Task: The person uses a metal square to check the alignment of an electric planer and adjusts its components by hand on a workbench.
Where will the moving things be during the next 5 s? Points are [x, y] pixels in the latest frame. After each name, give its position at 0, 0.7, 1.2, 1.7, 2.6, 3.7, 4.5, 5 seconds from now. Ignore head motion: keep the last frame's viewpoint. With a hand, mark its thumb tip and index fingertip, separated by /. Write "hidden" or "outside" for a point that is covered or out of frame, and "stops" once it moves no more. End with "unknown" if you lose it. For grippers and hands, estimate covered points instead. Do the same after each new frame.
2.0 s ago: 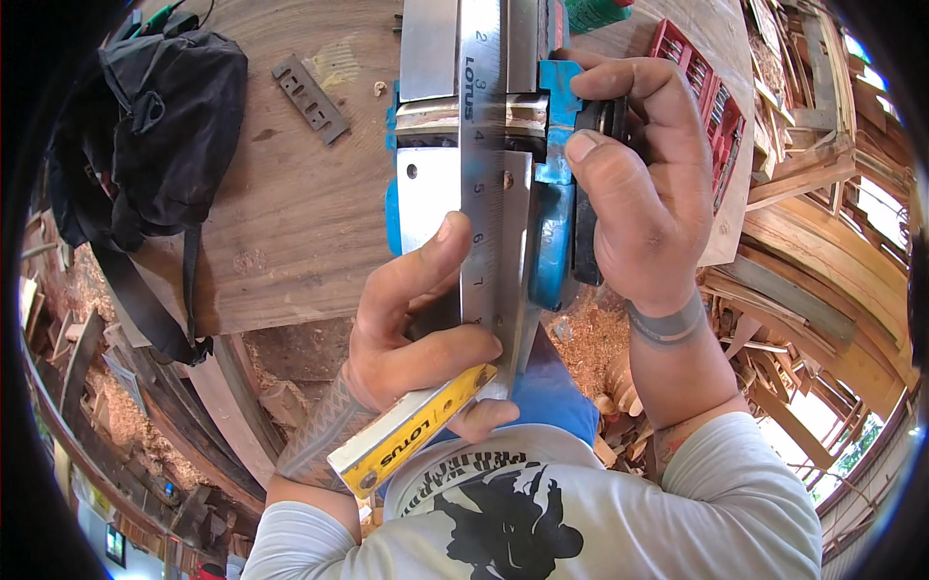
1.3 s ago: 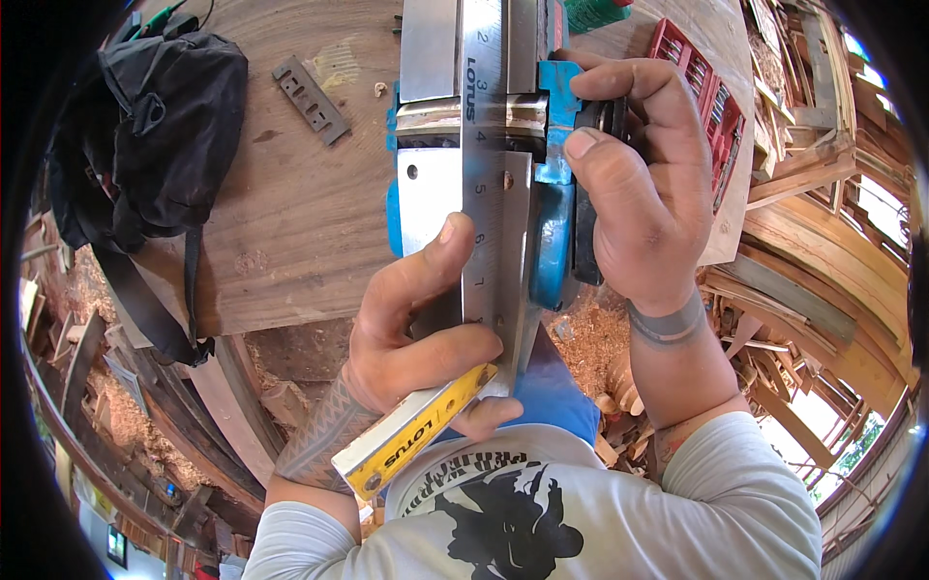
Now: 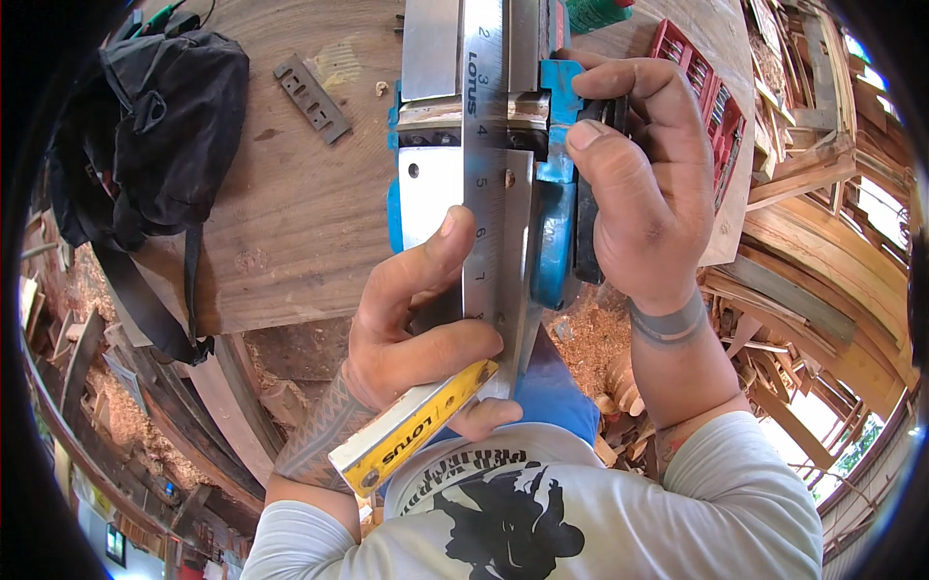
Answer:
metal try square with yellow handle: [482, 261] [482, 261] [484, 261] [315, 275] [268, 279] outside hidden hidden
blue electric planer: [485, 174] [485, 173] [478, 173] [469, 183] [472, 185] [448, 344] [495, 176] [494, 215]
left hand: [526, 413]/[497, 343] [521, 414]/[497, 344] [513, 409]/[496, 343] [387, 328]/[364, 323] [341, 355]/[326, 348] outside [600, 237]/[505, 109] [578, 230]/[491, 107]
right hand: [588, 135]/[582, 85] [582, 131]/[586, 94] [586, 132]/[589, 94] [581, 132]/[584, 95] [559, 100]/[559, 84] [581, 467]/[533, 479] unknown

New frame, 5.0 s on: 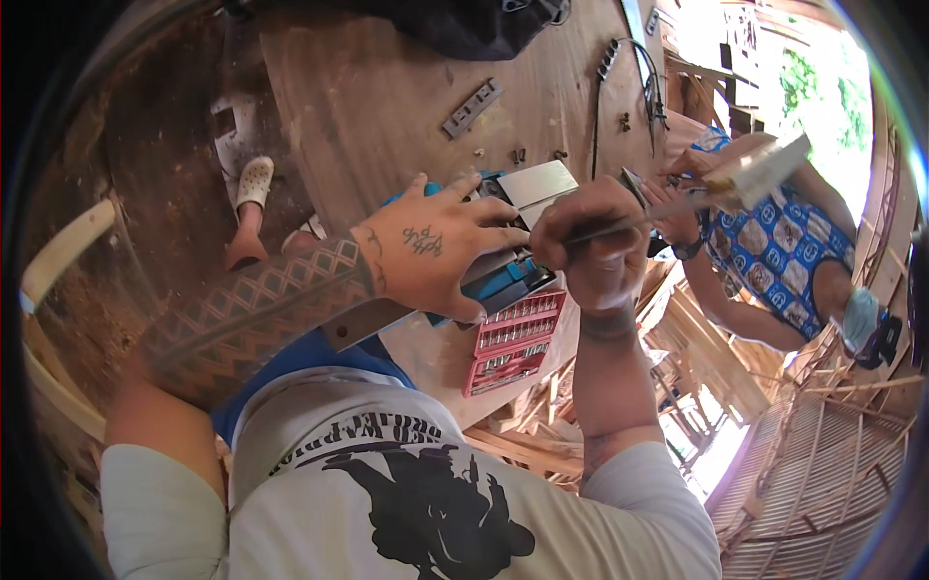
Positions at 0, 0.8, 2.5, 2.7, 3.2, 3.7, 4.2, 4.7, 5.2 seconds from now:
metal try square with yellow handle: [682, 206] [690, 235] [562, 187] [525, 233] [438, 253] [439, 279] [437, 280] [443, 266] [451, 268]
blue electric planer: [472, 254] [479, 238] [480, 264] [494, 263] [494, 263] [507, 244] stops
left hand: [474, 302]/[525, 230] [474, 310]/[520, 237] [475, 306]/[517, 241] [460, 329]/[506, 238] [373, 348]/[381, 325] [377, 365]/[400, 325] [384, 364]/[403, 329] [396, 358]/[414, 319] [408, 350]/[424, 313]
right hand: [632, 242]/[559, 223] [627, 258]/[564, 242] [561, 213]/[571, 213] [546, 260]/[565, 249] [548, 248]/[588, 229] [551, 269]/[571, 242] [535, 275]/[548, 270] [543, 263]/[556, 256] [528, 275]/[555, 257]

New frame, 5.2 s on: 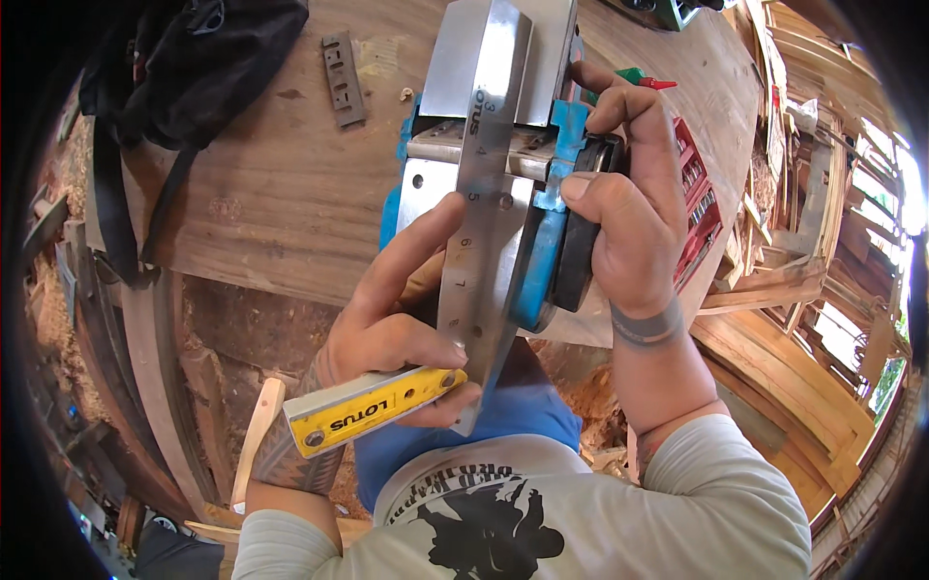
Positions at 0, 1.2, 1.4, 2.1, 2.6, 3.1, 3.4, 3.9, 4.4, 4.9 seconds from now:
blue electric planer: [486, 188] [477, 207] [477, 206] [477, 208] [475, 208] [468, 213] [474, 209] [477, 209] [475, 210] hidden
left hand: [489, 402]/[465, 363] [444, 375]/[428, 200] [443, 374]/[433, 196] [441, 379]/[433, 195] [440, 381]/[441, 206] [476, 402]/[471, 372] [476, 405]/[468, 378] [483, 398]/[476, 361] [480, 403]/[477, 371] [480, 402]/[475, 371]
right hand: [574, 183]/[586, 122] [594, 190]/[601, 117] [595, 185]/[600, 117] [575, 196]/[602, 119] [584, 182]/[603, 117] [594, 179]/[603, 109] [591, 163]/[590, 107] [592, 153]/[590, 108] [584, 169]/[601, 116] unknown

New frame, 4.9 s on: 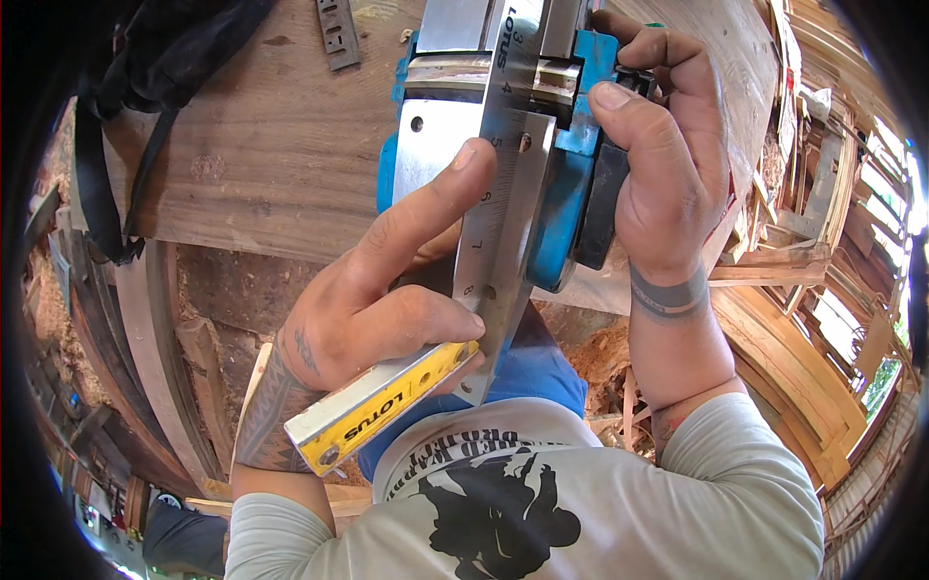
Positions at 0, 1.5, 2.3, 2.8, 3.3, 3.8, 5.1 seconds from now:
metal try square with yellow handle: [480, 236] [482, 229] [481, 230] [485, 224] [487, 227] [487, 226] [495, 218]
left hand: [488, 372]/[485, 338] [488, 371]/[480, 342] [490, 371]/[473, 339] [488, 368]/[477, 335] [490, 370]/[481, 337] [501, 370]/[480, 327] [469, 347]/[472, 335]

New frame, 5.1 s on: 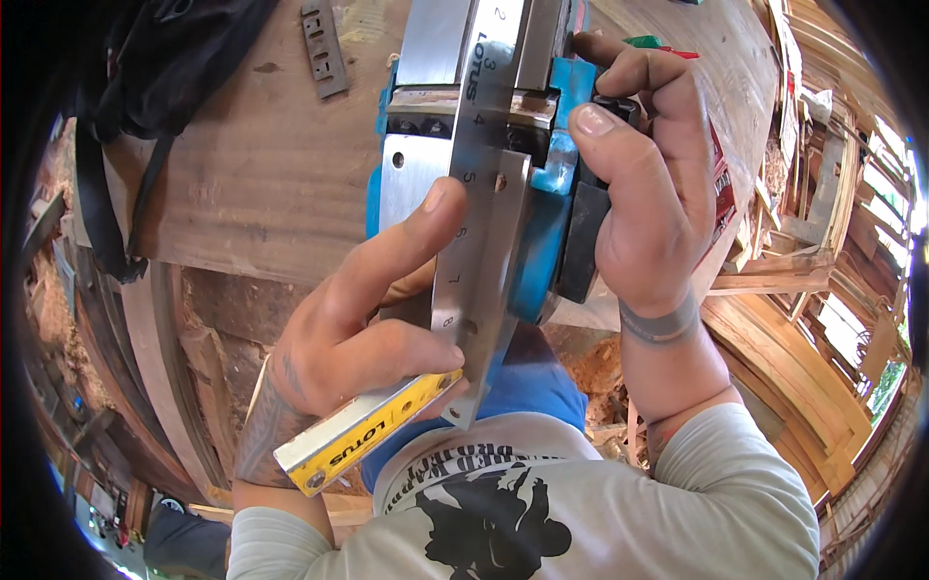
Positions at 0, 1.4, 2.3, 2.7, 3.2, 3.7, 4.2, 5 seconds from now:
blue electric planer: [476, 181] [451, 183] [462, 175] [473, 176] [473, 176] [473, 176] [473, 176] [496, 177]
small black-handled wrench: hidden hidden hidden [592, 205] [592, 205] [592, 205] [584, 242] [598, 162]
left hand: [454, 374]/[455, 365] [331, 325]/[312, 301] [321, 262]/[329, 212] [317, 263]/[321, 203] [275, 327]/[296, 290] [231, 236]/[248, 218] [300, 240]/[304, 196] [468, 290]/[460, 146]
right hand: [605, 117]/[605, 77] [548, 88]/[557, 94] [570, 82]/[586, 94] [594, 227]/[610, 207] [479, 367]/[490, 343] [457, 399]/[463, 382] [558, 274]/[559, 270] [578, 186]/[603, 173]

